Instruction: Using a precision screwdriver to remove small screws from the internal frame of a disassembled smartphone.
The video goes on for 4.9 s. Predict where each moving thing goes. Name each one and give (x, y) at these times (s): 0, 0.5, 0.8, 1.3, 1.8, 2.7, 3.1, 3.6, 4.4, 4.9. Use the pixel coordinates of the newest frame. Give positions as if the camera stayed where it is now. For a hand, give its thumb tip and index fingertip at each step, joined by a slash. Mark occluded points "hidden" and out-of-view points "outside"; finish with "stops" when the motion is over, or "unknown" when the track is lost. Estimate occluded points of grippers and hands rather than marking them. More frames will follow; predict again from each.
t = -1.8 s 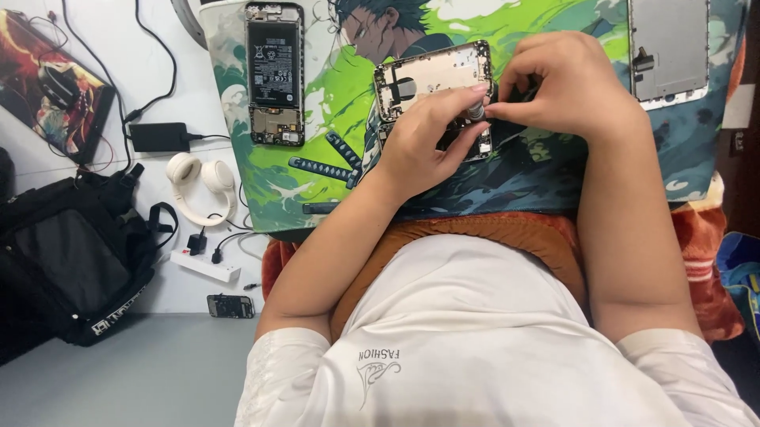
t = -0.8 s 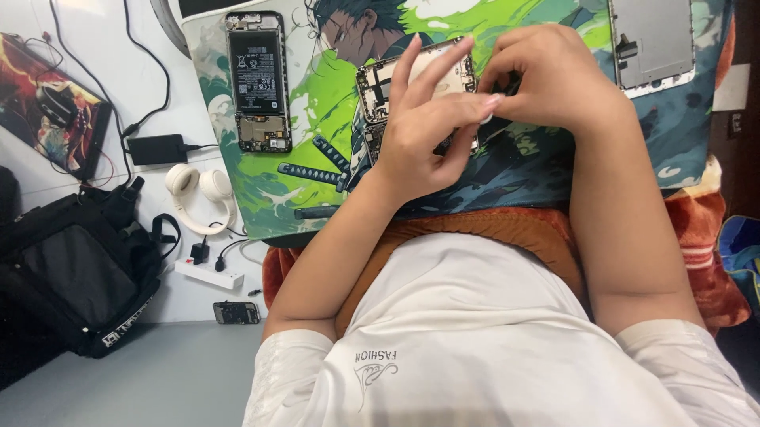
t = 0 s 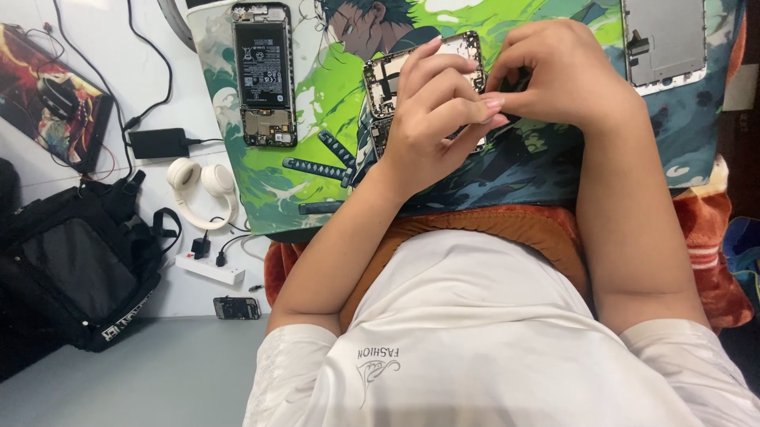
silver precision screwdriver: (443, 78) (414, 58) (408, 50) (408, 51) (406, 52) (411, 55) (426, 74) (477, 117) (477, 117) hidden
left hand: (501, 114)/(488, 119) (429, 73)/(398, 28) (426, 67)/(399, 23) (427, 68)/(397, 25) (425, 68)/(393, 28) (431, 73)/(402, 33) (445, 90)/(417, 57) (484, 129)/(487, 100) (483, 127)/(491, 98) (481, 127)/(503, 127)
right hand: (482, 98)/(493, 92) (475, 95)/(491, 89) (468, 74)/(484, 80) (437, 88)/(445, 78) (437, 81)/(442, 86) (439, 76)/(444, 82) (495, 47)/(495, 44) (506, 83)/(514, 86) (501, 86)/(512, 87) (479, 90)/(510, 87)

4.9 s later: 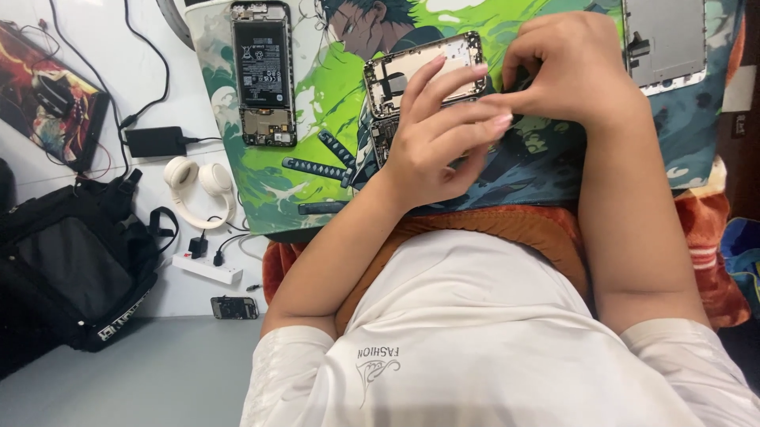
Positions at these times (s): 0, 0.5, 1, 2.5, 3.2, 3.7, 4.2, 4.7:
silver precision screwdriver: hidden hidden hidden (421, 57) (429, 69) stops
left hand: (483, 128)/(506, 128) (507, 126)/(500, 134) (485, 130)/(503, 139) (434, 78)/(418, 33) (446, 88)/(421, 49) (443, 89)/(430, 58) (446, 89)/(427, 55) (445, 90)/(425, 56)
right hand: (480, 91)/(512, 88) (487, 88)/(509, 87) (488, 87)/(504, 87) (463, 84)/(467, 88) (453, 86)/(461, 96) (452, 89)/(457, 94) (451, 90)/(454, 95) (450, 96)/(457, 94)

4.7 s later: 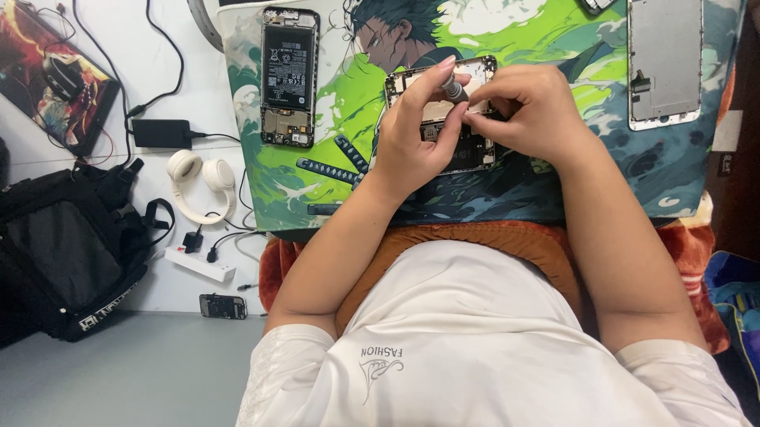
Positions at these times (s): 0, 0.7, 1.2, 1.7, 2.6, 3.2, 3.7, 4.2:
silver precision screwdriver: (452, 89) (486, 137) (489, 139) hidden hidden hidden hidden (480, 115)
left hand: (464, 106)/(450, 72) (488, 151)/(492, 120) (489, 152)/(496, 124) (511, 165)/(510, 147) (516, 161)/(512, 166) (518, 162)/(510, 164) (504, 149)/(508, 156) (483, 136)/(481, 97)
right hand: (465, 112)/(472, 111) (498, 111)/(506, 114) (499, 114)/(507, 113) (494, 113)/(510, 115) (495, 110)/(505, 114) (494, 110)/(504, 115) (494, 111)/(504, 115) (492, 116)/(503, 115)

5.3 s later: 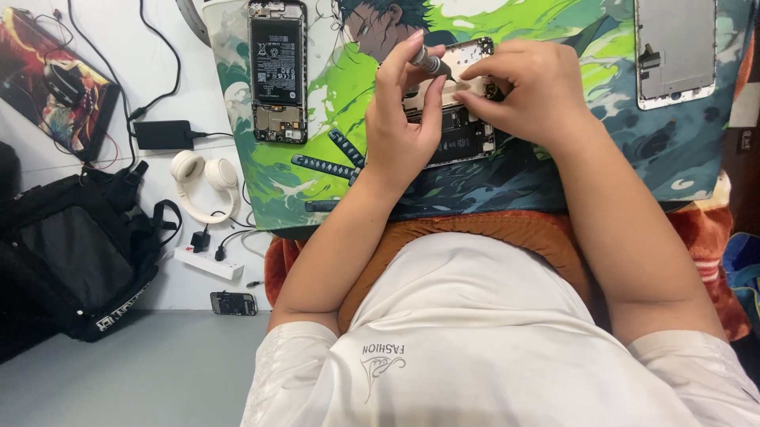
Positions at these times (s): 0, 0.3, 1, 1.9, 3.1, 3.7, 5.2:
silver precision screwdriver: (431, 64) (430, 64) (433, 68) (436, 69) (492, 135) hidden (413, 60)
left hand: (444, 84)/(420, 43) (445, 85)/(419, 44) (444, 88)/(421, 49) (446, 87)/(426, 50) (495, 143)/(507, 118) (517, 165)/(514, 160) (427, 77)/(403, 40)
right hand: (455, 89)/(466, 81) (453, 83)/(463, 87) (452, 82)/(463, 87) (458, 85)/(463, 90) (488, 102)/(519, 97) (497, 98)/(517, 98) (486, 95)/(511, 94)

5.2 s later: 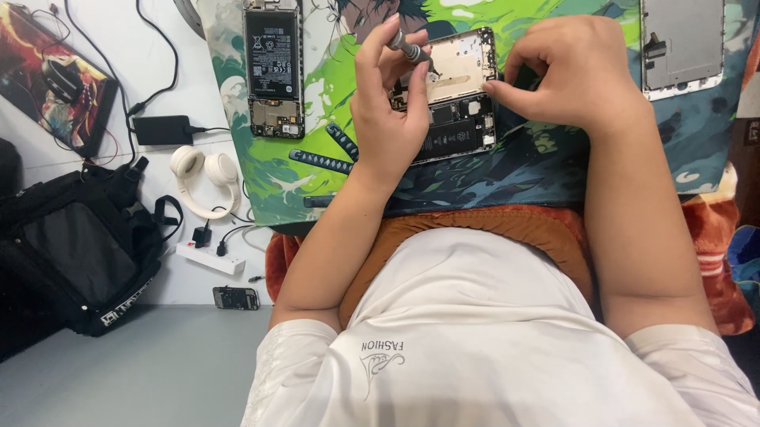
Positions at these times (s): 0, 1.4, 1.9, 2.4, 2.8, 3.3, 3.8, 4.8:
silver precision screwdriver: (411, 51) (426, 62) (426, 65) (430, 65) (434, 65) (435, 68) (439, 80) (424, 117)
left hand: (426, 68)/(400, 30) (435, 81)/(421, 42) (439, 83)/(419, 48) (441, 82)/(421, 47) (443, 82)/(427, 46) (444, 82)/(432, 47) (449, 94)/(440, 60) (466, 100)/(461, 78)
right hand: (487, 86)/(513, 85) (437, 78)/(448, 79) (444, 74)/(455, 78) (449, 78)/(459, 80) (448, 78)/(459, 82) (452, 81)/(460, 84) (497, 62)/(504, 66) (481, 88)/(509, 87)

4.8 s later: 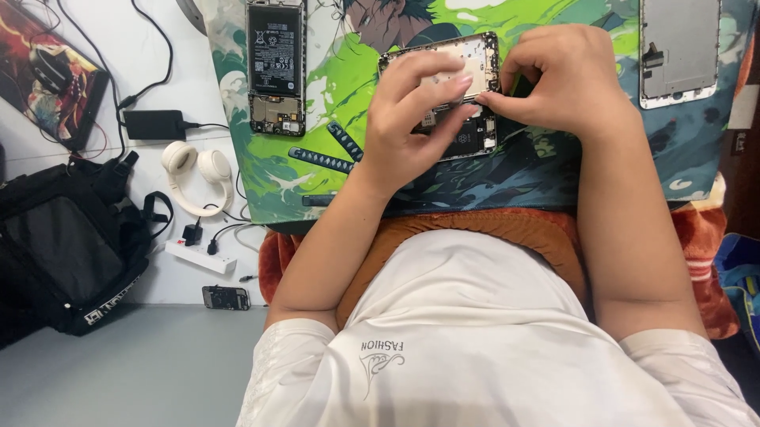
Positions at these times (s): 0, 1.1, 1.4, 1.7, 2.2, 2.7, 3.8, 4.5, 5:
silver precision screwdriver: (429, 119) (449, 90) (454, 82) (411, 47) (436, 65) (448, 72) (469, 98) stops
left hand: (471, 103)/(468, 81) (477, 96)/(470, 107) (460, 95)/(465, 52) (424, 67)/(402, 23) (446, 83)/(429, 40) (454, 92)/(445, 53) (474, 114)/(480, 75) stops
right hand: (482, 92)/(510, 92) (479, 90)/(507, 93) (478, 94)/(506, 93) (478, 95)/(506, 93) (457, 96)/(465, 85) (458, 91)/(470, 98) (484, 90)/(512, 89) stops

